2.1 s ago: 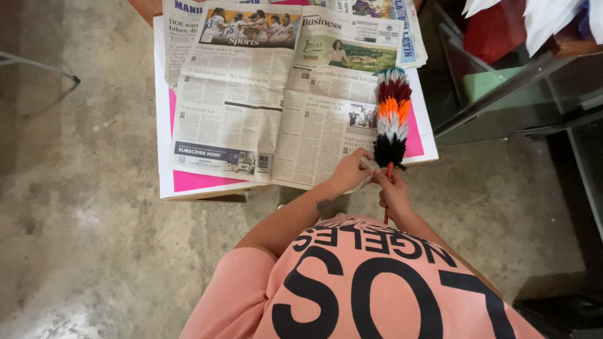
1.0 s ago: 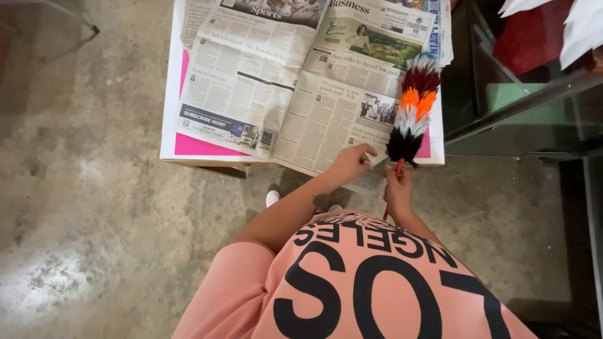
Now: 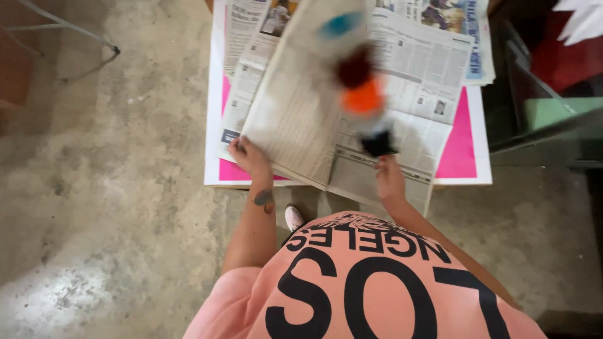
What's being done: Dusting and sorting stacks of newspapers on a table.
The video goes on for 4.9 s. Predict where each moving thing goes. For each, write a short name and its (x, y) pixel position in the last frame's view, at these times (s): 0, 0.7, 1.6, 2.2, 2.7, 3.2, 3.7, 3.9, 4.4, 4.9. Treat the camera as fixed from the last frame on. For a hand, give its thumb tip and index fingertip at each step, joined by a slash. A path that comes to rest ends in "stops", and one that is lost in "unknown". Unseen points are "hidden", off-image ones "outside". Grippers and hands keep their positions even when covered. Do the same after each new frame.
multicolored feather duster: (364, 105) (297, 110) (418, 127) (400, 193) (415, 198) (432, 121) (443, 133) (439, 129) (443, 101) (472, 115)
Manila Bulletin newspaper with fuel costs headline: (339, 102) (342, 102) (324, 97) (316, 92) (318, 89) (330, 93) (327, 87) (331, 84) (332, 89) (336, 83)
left hand: (243, 138)/(240, 139) (215, 140)/(211, 140) (314, 154)/(317, 137) (338, 196)/(353, 171) (338, 167)/(340, 160) (380, 184)/(395, 173) (395, 187)/(403, 172) (402, 189)/(407, 168) (382, 133)/(379, 124) (231, 137)/(230, 136)
right hand: (384, 163)/(379, 160) (346, 132)/(348, 130) (430, 183)/(438, 192) (444, 216)/(446, 214) (452, 234)/(461, 239) (413, 163)/(411, 172) (408, 180)/(412, 176) (405, 175)/(410, 173) (412, 157)/(416, 160) (437, 159)/(441, 160)

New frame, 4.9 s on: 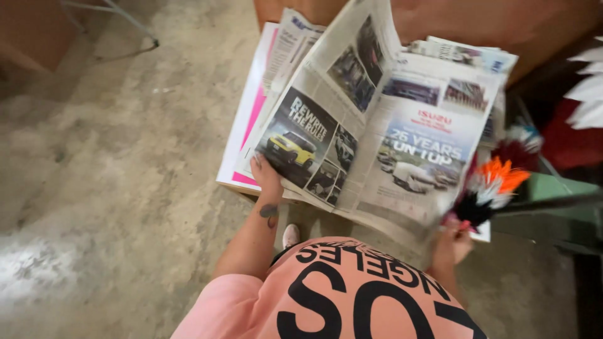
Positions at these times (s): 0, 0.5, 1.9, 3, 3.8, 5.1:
multicolored feather duster: (492, 186) (342, 151) (396, 161) (442, 202) (467, 210) (461, 150)
Manila Bulletin newspaper with fuel costs headline: (369, 127) (353, 149) (350, 139) (347, 127) (366, 140) (369, 136)
left hand: (259, 153)/(258, 152) (250, 163)/(236, 164) (324, 196)/(331, 176) (342, 179)/(339, 161) (364, 227)/(374, 204) (273, 141)/(277, 141)
right hand: (450, 220)/(454, 223) (379, 191)/(379, 194) (417, 220)/(413, 212) (429, 254)/(425, 260) (417, 241)/(428, 241) (433, 199)/(443, 195)

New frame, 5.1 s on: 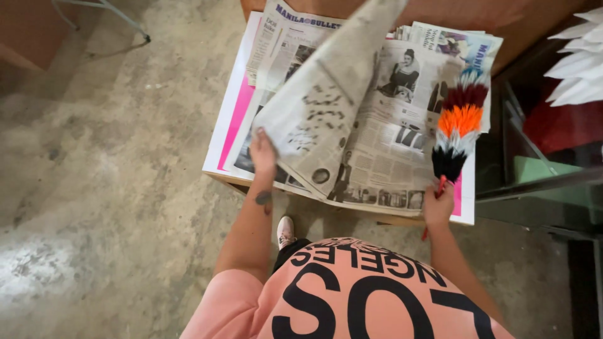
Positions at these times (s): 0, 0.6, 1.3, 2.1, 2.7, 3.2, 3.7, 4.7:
multicolored feather duster: (457, 135) (302, 157) (399, 132) (358, 218) (448, 200) (290, 187) (298, 153) (383, 159)
Manila Bulletin newspaper with fuel costs headline: (363, 122) (340, 139) (343, 145) (336, 128) (334, 121) (294, 102) (273, 130) (308, 112)
left hand: (265, 131)/(270, 131) (235, 156)/(224, 155) (229, 158)/(214, 153) (318, 196)/(316, 186) (323, 187)/(332, 178) (244, 170)/(250, 166) (225, 200)/(210, 185) (326, 153)/(334, 137)
right hand: (430, 186)/(440, 182) (349, 185)/(351, 186) (401, 184)/(404, 188) (404, 256)/(408, 254) (439, 252)/(433, 258) (349, 213)/(348, 205) (341, 174)/(346, 177) (375, 204)/(374, 211)

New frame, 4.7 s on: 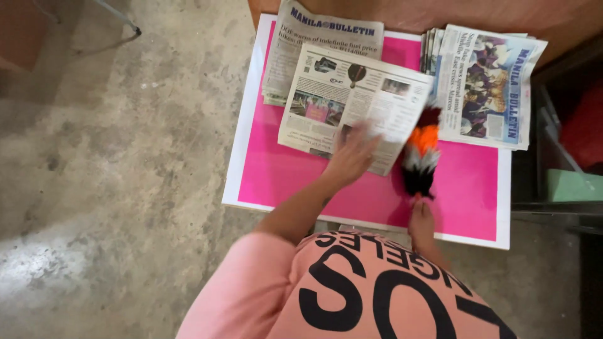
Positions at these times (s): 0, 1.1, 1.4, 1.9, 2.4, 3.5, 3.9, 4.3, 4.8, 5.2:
multicolored feather duster: (422, 153) (429, 122) (423, 137) (432, 120) (457, 93) (453, 133) (473, 147) (468, 155) (471, 157) (463, 166)
Manila Bulletin newspaper with fuel costs headline: (352, 108) (398, 94) (350, 164) (351, 166) (350, 146) (331, 51) (347, 54) stops
Manila Bulletin newspaper with fake news headline: (486, 87) (486, 87) (486, 87) (486, 87) (486, 87) (486, 87) (486, 87) (486, 87) (486, 87) (499, 57)
left hand: (369, 150)/(379, 134) (387, 158)/(405, 140) (384, 208)/(368, 215) (327, 193)/(332, 202) (325, 179)/(327, 178) (334, 110)/(337, 88) (408, 146)/(424, 124) (419, 118)/(419, 115) (417, 120)/(404, 106) (398, 113)/(386, 107)
right hand: (417, 199)/(413, 206) (421, 171)/(405, 177) (398, 187)/(404, 182) (403, 186)/(406, 171) (425, 170)/(430, 162) (435, 188)/(432, 182) (453, 195)/(452, 193) (457, 206)/(458, 200) (459, 212)/(458, 204) (456, 219)/(456, 215)

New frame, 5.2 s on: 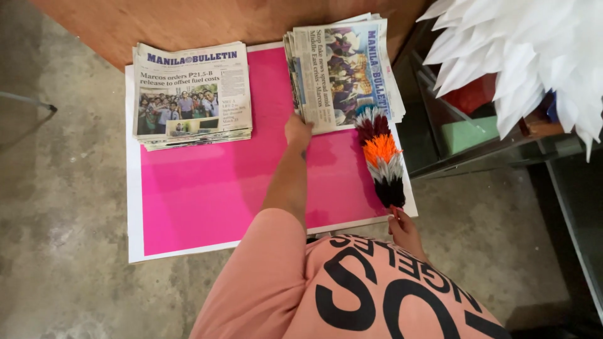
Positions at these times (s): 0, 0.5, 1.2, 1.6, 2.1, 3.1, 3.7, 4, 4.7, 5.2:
multicolored feather duster: (383, 162) (318, 184) (272, 237) (272, 221) (342, 206) (296, 196) (302, 170) (270, 229) (316, 138) (325, 164)
Manila Bulletin newspaper with fake news headline: (343, 77) (301, 161) (279, 227) (275, 231) (276, 251) (246, 219) (226, 245) (239, 225) (241, 212) (256, 232)
left hand: (312, 124)/(300, 121) (272, 195)/(269, 185) (237, 243)/(238, 236) (240, 240)/(243, 237) (248, 217)/(249, 206) (268, 249)/(271, 242) (226, 251)/(232, 238) (233, 243)/(234, 234) (234, 246)/(243, 240) (250, 227)/(257, 225)
right hand: (389, 217)/(391, 210) (354, 238)/(355, 229) (327, 255)/(330, 251) (324, 241)/(329, 237) (361, 263)/(364, 262) (339, 241)/(341, 240) (325, 224)/(327, 221) (321, 262)/(323, 257) (328, 188)/(337, 186) (335, 211)/(340, 208)

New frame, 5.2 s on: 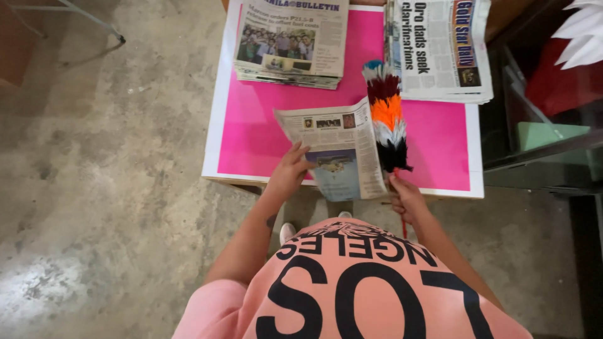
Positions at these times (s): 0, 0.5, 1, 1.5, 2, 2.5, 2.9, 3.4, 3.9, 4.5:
multicolored feather duster: (389, 127) (376, 118) (363, 119) (357, 103) (363, 112) (516, 73) (477, 132) (393, 137) (333, 138) (329, 148)
Manila Bulletin newspaper with fake news headline: (337, 151) (332, 146) (322, 143) (320, 143) (325, 141) (397, 101) (361, 101) (360, 116) (347, 138) (341, 139)
left hand: (306, 167)/(314, 166) (348, 155)/(350, 143) (357, 163)/(346, 153) (349, 150)/(340, 144) (344, 153)/(341, 152) (342, 134)/(338, 130) (309, 168)/(305, 164) (281, 177)/(273, 175) (271, 193)/(268, 191) (255, 192)/(257, 192)
right hand: (390, 174)/(391, 176) (369, 162)/(373, 167) (359, 161)/(356, 168) (353, 147)/(355, 156) (350, 153)/(353, 161) (427, 130)/(432, 139) (430, 163)/(430, 165) (393, 201)/(394, 183) (348, 195)/(346, 191) (363, 199)/(360, 190)

